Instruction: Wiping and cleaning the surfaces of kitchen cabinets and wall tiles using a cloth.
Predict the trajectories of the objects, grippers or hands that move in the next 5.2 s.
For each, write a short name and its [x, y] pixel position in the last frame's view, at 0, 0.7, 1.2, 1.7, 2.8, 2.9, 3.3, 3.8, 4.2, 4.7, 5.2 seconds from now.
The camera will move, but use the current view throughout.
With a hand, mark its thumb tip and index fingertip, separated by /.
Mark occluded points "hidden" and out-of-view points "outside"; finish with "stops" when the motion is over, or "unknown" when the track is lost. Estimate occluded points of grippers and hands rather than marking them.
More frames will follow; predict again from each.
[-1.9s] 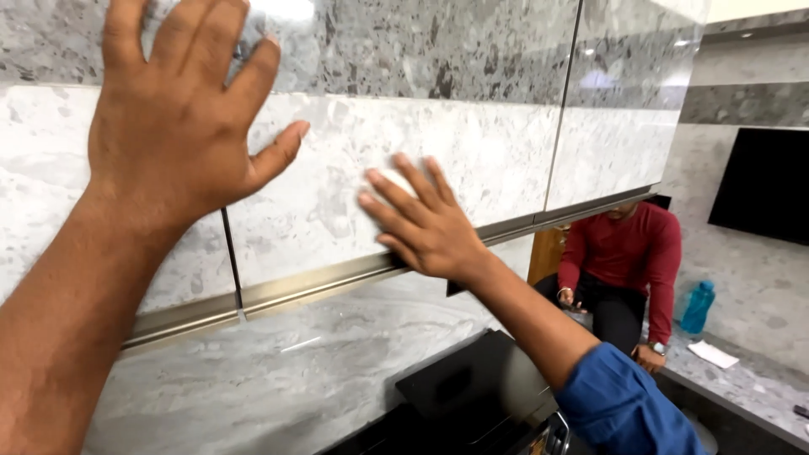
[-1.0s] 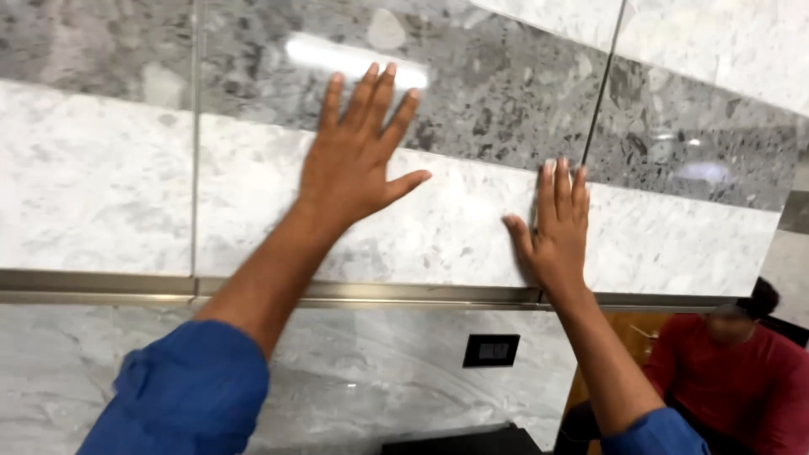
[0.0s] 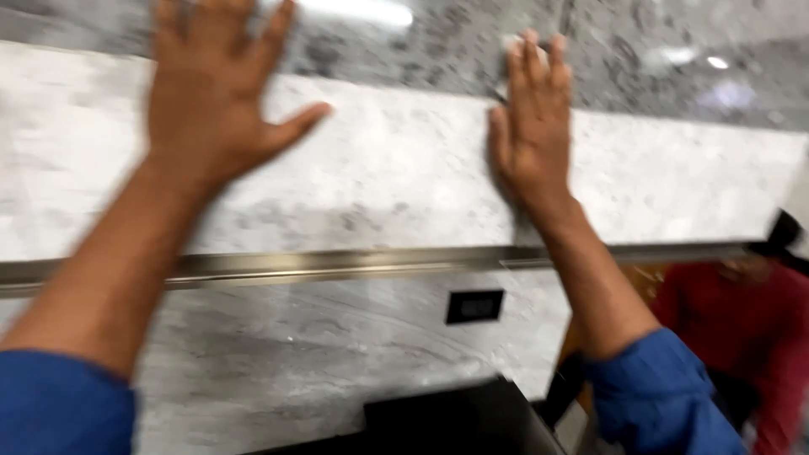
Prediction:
small white cloth: [516, 57] [520, 66] [523, 72] [500, 47] [445, 91] [436, 70] [489, 50] [450, 95] [476, 67] [407, 11] [447, 82]
left hand: [323, 110]/outside [289, 108]/[246, 62] [221, 76]/[217, 42] unknown
right hand: [498, 104]/[512, 51] [515, 68]/[512, 52] [511, 93]/[510, 50] [500, 63]/[502, 29] [452, 133]/[440, 82] [447, 114]/[429, 62] [495, 80]/[482, 36] [467, 122]/[445, 106] [477, 105]/[473, 61] [431, 50]/[398, 27] [444, 105]/[449, 64]

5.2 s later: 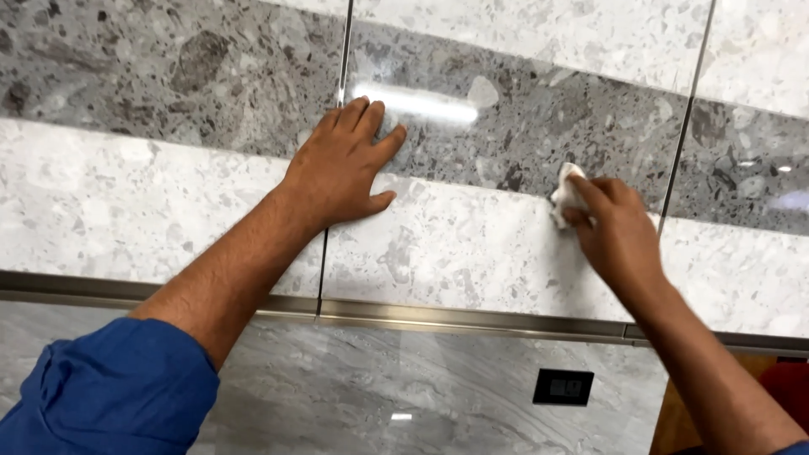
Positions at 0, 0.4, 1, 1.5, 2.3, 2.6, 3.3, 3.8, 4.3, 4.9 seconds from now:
small white cloth: [568, 193] [574, 168] [542, 161] [533, 165] [514, 181] [465, 189] [467, 159] [403, 127] [380, 108] [384, 112]
left hand: [390, 193]/[399, 128] [392, 206]/[400, 122] [368, 203]/[374, 109] [369, 203]/[375, 109] [383, 201]/[377, 114] [381, 206]/[361, 102] [381, 214]/[362, 106] [364, 219]/[356, 100] [354, 220]/[344, 94] [361, 182]/[351, 114]
right hand: [565, 211]/[569, 181] [572, 188]/[581, 156] [555, 186]/[542, 153] [544, 190]/[538, 159] [504, 198]/[522, 189] [465, 212]/[472, 201] [457, 193]/[464, 177] [403, 155]/[405, 138] [380, 136]/[386, 119] [393, 126]/[396, 116]

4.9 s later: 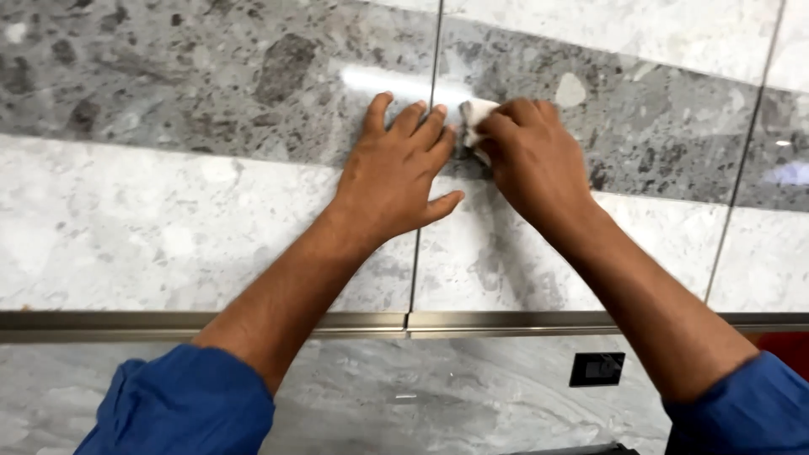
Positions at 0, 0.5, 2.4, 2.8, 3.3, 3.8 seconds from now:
small white cloth: [478, 124] [534, 129] hidden [695, 132] [701, 108] [689, 93]
left hand: [455, 195]/[443, 127] [477, 166]/[484, 82] [501, 179]/[451, 142] [511, 164]/[506, 90] [492, 183]/[494, 94] [489, 211]/[489, 115]
right hand: [486, 138]/[489, 127] [557, 154]/[525, 130] [676, 139]/[650, 125] [718, 160]/[688, 133] [688, 133]/[687, 104] [683, 104]/[689, 71]

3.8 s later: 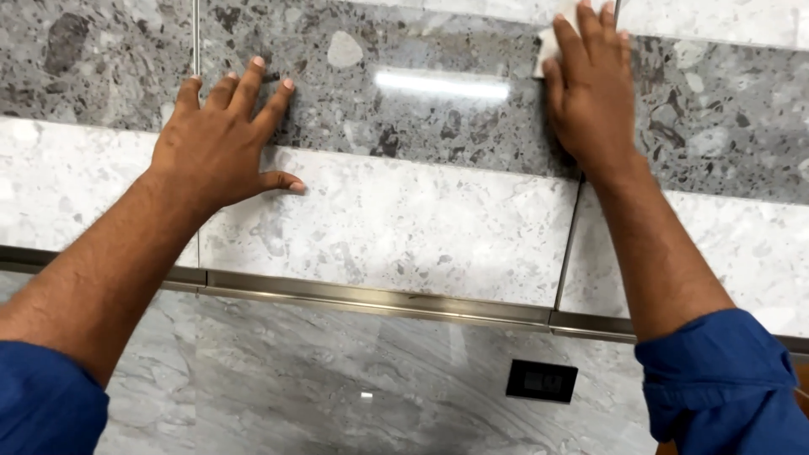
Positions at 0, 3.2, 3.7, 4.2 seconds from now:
small white cloth: [551, 48] outside outside outside
right hand: [543, 62]/[548, 19] outside outside outside

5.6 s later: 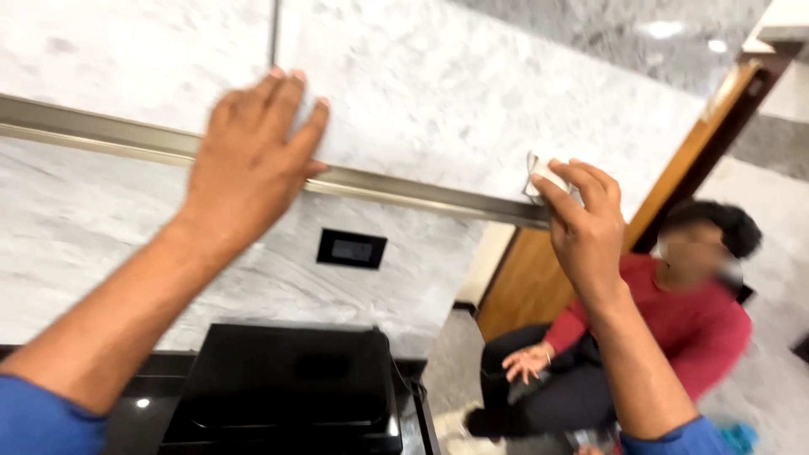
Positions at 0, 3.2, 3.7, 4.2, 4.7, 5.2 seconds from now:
small white cloth: [545, 178] outside outside outside outside outside
right hand: [555, 198]/[540, 179] outside outside outside outside outside

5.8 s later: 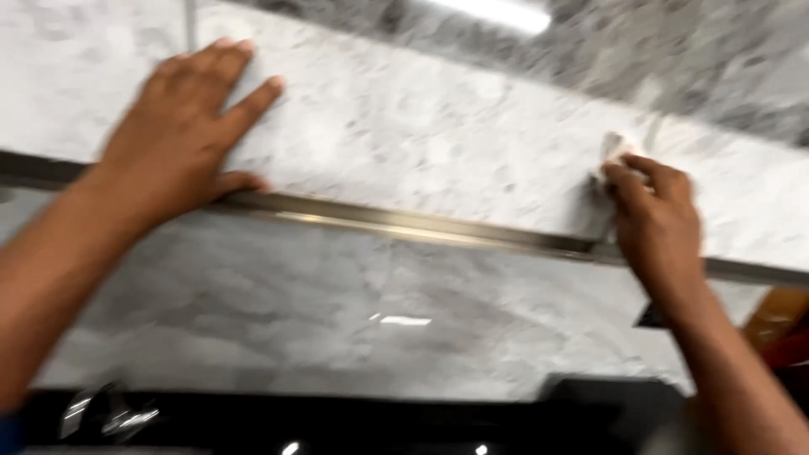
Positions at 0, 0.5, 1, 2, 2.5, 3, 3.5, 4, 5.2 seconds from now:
small white cloth: [616, 162] [521, 149] [586, 135] [599, 127] [517, 192] [507, 111] [469, 193] [494, 84] [415, 181]
left hand: [254, 188]/[267, 83] [257, 188]/[268, 77] [241, 180]/[255, 76] [256, 176]/[287, 59] [250, 170]/[285, 54] [271, 178]/[307, 57] [265, 172]/[293, 55] [263, 179]/[294, 59] [238, 188]/[228, 21]
right hand: [613, 185]/[603, 165] [535, 175]/[512, 156] [582, 163]/[578, 147] [592, 153]/[601, 130] [513, 214]/[513, 194] [504, 135]/[515, 95] [466, 214]/[466, 169] [495, 123]/[485, 76] [380, 260]/[398, 186]

